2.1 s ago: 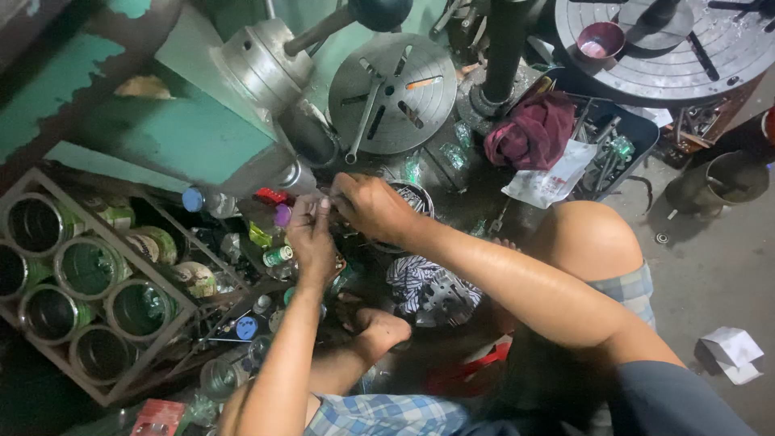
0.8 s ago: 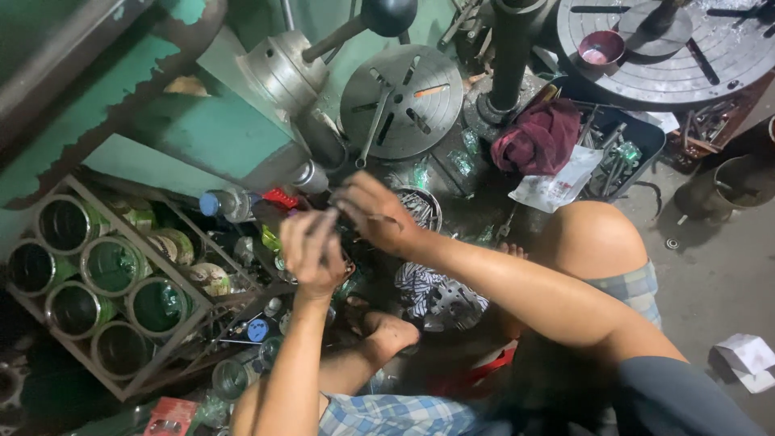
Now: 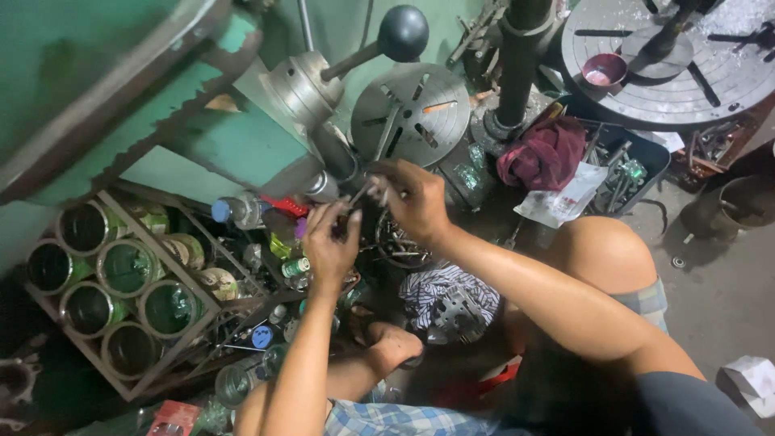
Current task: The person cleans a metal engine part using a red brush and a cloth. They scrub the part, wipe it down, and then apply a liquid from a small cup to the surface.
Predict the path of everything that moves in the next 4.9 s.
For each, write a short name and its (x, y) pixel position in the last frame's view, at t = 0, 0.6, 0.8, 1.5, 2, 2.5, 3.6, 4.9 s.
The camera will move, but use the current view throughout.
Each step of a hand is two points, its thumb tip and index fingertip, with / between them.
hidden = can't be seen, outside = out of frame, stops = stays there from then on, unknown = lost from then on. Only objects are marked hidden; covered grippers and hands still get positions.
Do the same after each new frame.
finned metal cylinder head: (457, 316) (457, 316) (457, 316) (442, 309) (406, 291) (409, 290) (378, 272) (379, 285)
small bent metal hand tool: (362, 194) (373, 195) (384, 200) hidden hidden hidden hidden (435, 347)
left hand: (354, 212)/(345, 206) (213, 140)/(229, 122) (220, 180)/(246, 157) (333, 222)/(341, 196) (365, 266)/(350, 244) (398, 270)/(401, 259) (357, 265)/(357, 246) (370, 279)/(357, 244)
right hand: (383, 179)/(374, 167) (382, 186)/(379, 177) (390, 196)/(389, 188) (437, 326)/(440, 316) (419, 290)/(414, 286) (428, 302)/(414, 293) (454, 320)/(457, 320) (438, 363)/(427, 359)

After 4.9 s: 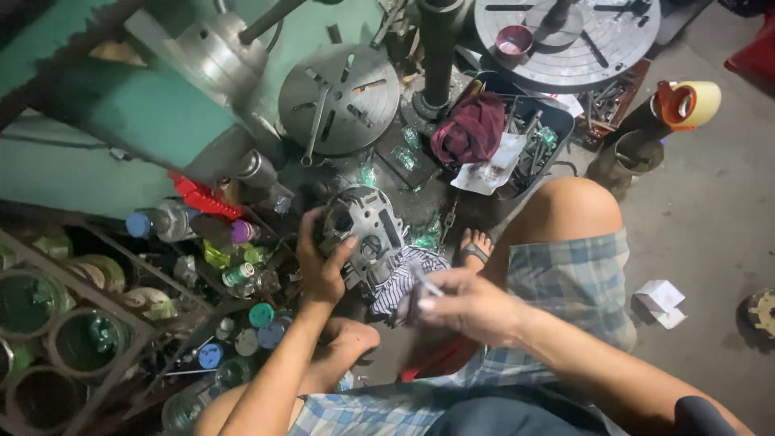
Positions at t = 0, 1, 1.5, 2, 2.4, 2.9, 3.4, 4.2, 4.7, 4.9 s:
finned metal cylinder head: (363, 234) (372, 236) (372, 235) (341, 233) (345, 248) (369, 248) (330, 244) (308, 214) stops
small bent metal hand tool: (424, 287) (412, 287) (412, 277) (451, 288) (402, 248) hidden hidden hidden hidden hidden
left hand: (350, 238)/(331, 210) (365, 248)/(342, 210) (369, 245)/(345, 212) (345, 231)/(308, 222) (351, 240)/(320, 234) (348, 237)/(339, 234) (290, 229)/(316, 215) (262, 198)/(292, 189) (259, 198)/(288, 190) (258, 199)/(285, 190)
right hand: (430, 299)/(418, 301) (434, 295)/(391, 301) (427, 291)/(416, 302) (460, 311)/(468, 299) (399, 268)/(405, 260) (391, 212)/(367, 239) (351, 206)/(344, 226) (326, 176)/(324, 194) (325, 172)/(320, 188) (324, 174)/(323, 197)

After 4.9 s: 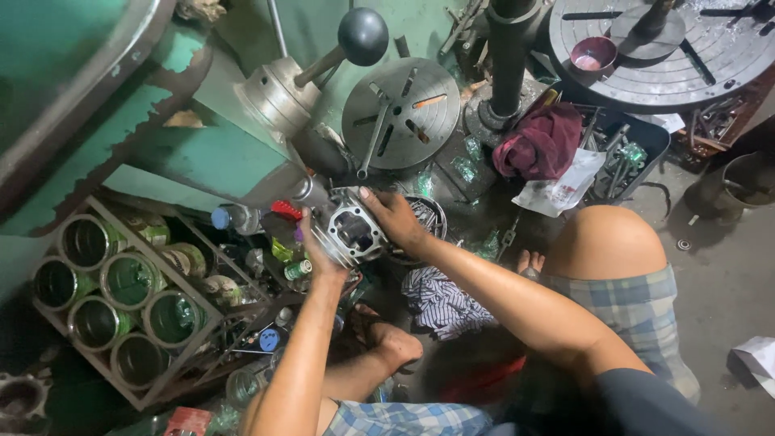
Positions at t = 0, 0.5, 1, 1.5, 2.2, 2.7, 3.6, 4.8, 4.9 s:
finned metal cylinder head: (349, 228) (344, 227) (344, 227) (342, 229) (371, 250) (398, 295) (385, 287) (404, 285) (404, 289)
thin steel engine valve: hidden hidden hidden hidden hidden hidden (432, 238) (432, 300) (432, 303)
left hand: (303, 211)/(329, 201) (296, 208)/(328, 197) (296, 208)/(323, 195) (294, 207)/(323, 195) (366, 246)/(352, 239) (331, 251)/(349, 243) (304, 268)/(335, 257) (370, 266)/(393, 256) (375, 270)/(393, 255)
right hand: (364, 191)/(364, 210) (358, 187)/(357, 210) (359, 190)/(356, 207) (358, 192)/(357, 208) (384, 235)/(398, 236) (458, 305)/(458, 306) (445, 236)/(450, 231) (449, 313)/(439, 307) (456, 308)/(441, 303)

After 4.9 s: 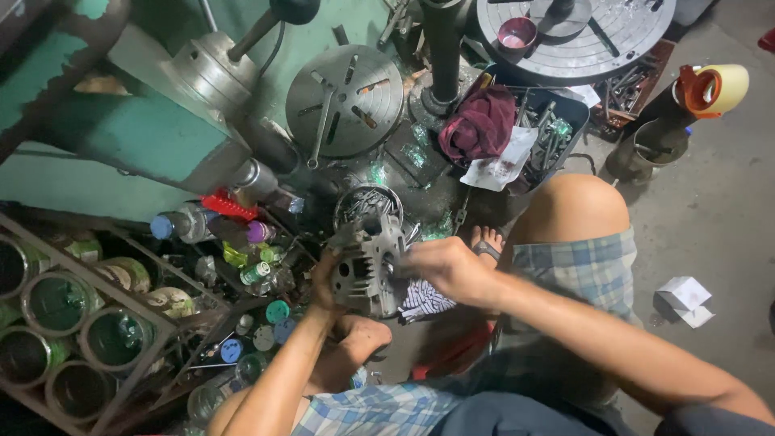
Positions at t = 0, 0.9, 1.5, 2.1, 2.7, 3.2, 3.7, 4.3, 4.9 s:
finned metal cylinder head: (367, 265) (374, 269) (332, 249) (353, 237) (311, 222) (306, 220) (300, 218) stops
left hand: (336, 249)/(352, 234) (342, 255)/(357, 240) (300, 240)/(315, 228) (323, 237)/(308, 226) (272, 231)/(291, 221) (265, 230)/(279, 216) (248, 227)/(268, 209) stops
right hand: (415, 268)/(401, 265) (419, 281)/(406, 279) (472, 274)/(463, 279) (380, 210)/(366, 226) (339, 186)/(333, 209) (332, 180)/(325, 206) (326, 178)/(317, 201) (319, 185)/(310, 197) (320, 196)/(312, 199)

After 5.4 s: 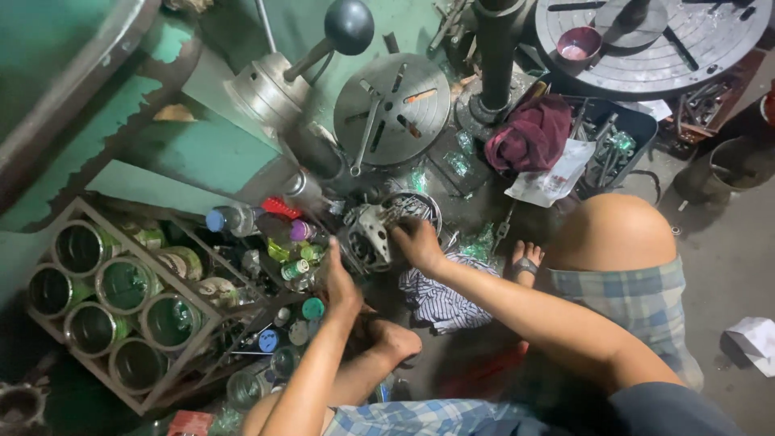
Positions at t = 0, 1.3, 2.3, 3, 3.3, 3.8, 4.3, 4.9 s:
finned metal cylinder head: (368, 236) (436, 272) (402, 270) (413, 269) (410, 272) (418, 287) (421, 292) (392, 258)
thin steel engine valve: hidden (465, 279) (438, 277) (443, 272) (435, 270) (449, 297) (454, 301) hidden
left hand: (337, 242)/(350, 240) (395, 250)/(429, 246) (374, 266)/(402, 257) (386, 270)/(402, 261) (382, 269)/(396, 259) (389, 267)/(415, 261) (402, 271)/(416, 258) (374, 261)/(380, 239)
right hand: (392, 230)/(391, 228) (495, 301)/(477, 290) (472, 304)/(448, 291) (467, 292)/(451, 282) (463, 282)/(442, 269) (454, 308)/(450, 234) (464, 304)/(461, 242) (425, 245)/(425, 211)

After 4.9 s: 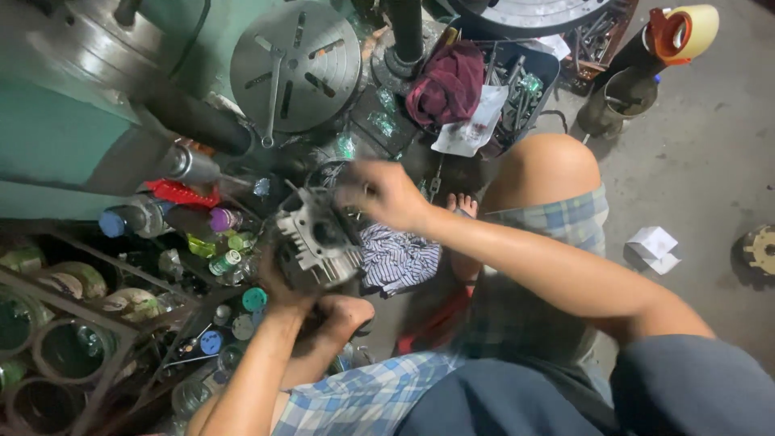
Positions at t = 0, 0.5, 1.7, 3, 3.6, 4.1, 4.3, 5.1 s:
finned metal cylinder head: (317, 239) (315, 246) (318, 254) (340, 268) (324, 254) (323, 237) (316, 228) (267, 213)
small bent metal hand tool: hidden hidden (382, 285) (408, 293) (435, 289) hidden hidden hidden
left hand: (296, 245)/(301, 221) (280, 250)/(298, 236) (276, 251)/(296, 224) (316, 263)/(324, 229) (291, 244)/(310, 231) (309, 232)/(280, 237) (311, 230)/(281, 228) (222, 227)/(246, 216)
right hand: (347, 218)/(341, 182) (395, 237)/(396, 235) (392, 299)/(381, 301) (430, 312)/(413, 294) (450, 295)/(442, 302) (362, 230)/(363, 233) (348, 209)/(334, 223) (286, 180)/(282, 194)

